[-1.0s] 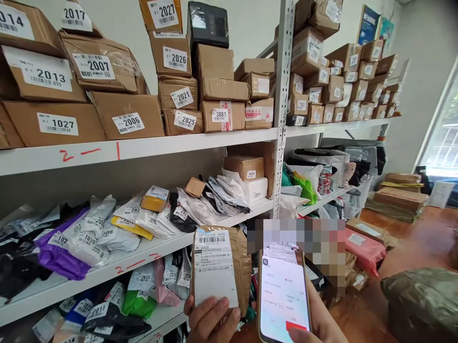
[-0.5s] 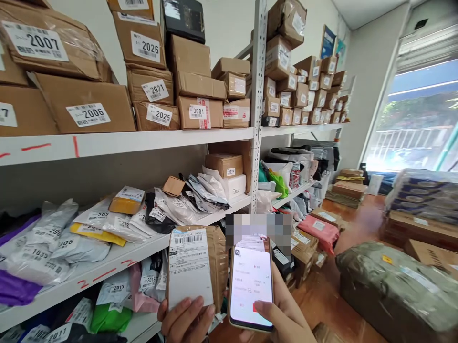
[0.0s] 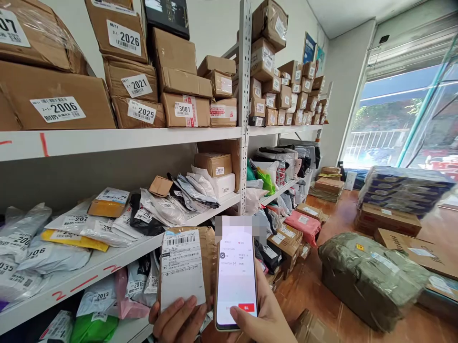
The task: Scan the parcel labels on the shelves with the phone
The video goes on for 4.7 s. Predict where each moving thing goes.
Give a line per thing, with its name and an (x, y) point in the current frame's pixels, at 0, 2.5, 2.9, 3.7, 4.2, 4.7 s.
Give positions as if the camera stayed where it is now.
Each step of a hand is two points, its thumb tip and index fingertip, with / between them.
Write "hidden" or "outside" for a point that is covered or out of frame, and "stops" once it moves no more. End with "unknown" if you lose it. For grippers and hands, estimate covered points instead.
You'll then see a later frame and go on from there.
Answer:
smartphone: (236, 276) (189, 292) (199, 293) (211, 289) (221, 286) (219, 285)
right hand: (233, 310)/(240, 252) outside/(191, 261) (207, 296)/(201, 265) (210, 303)/(221, 255) (228, 320)/(225, 260) (227, 318)/(224, 261)

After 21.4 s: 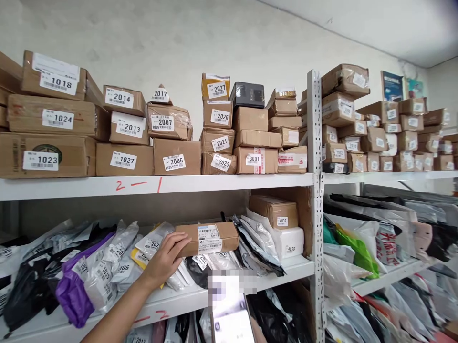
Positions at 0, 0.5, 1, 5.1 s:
smartphone: hidden (214, 283) (213, 285) outside

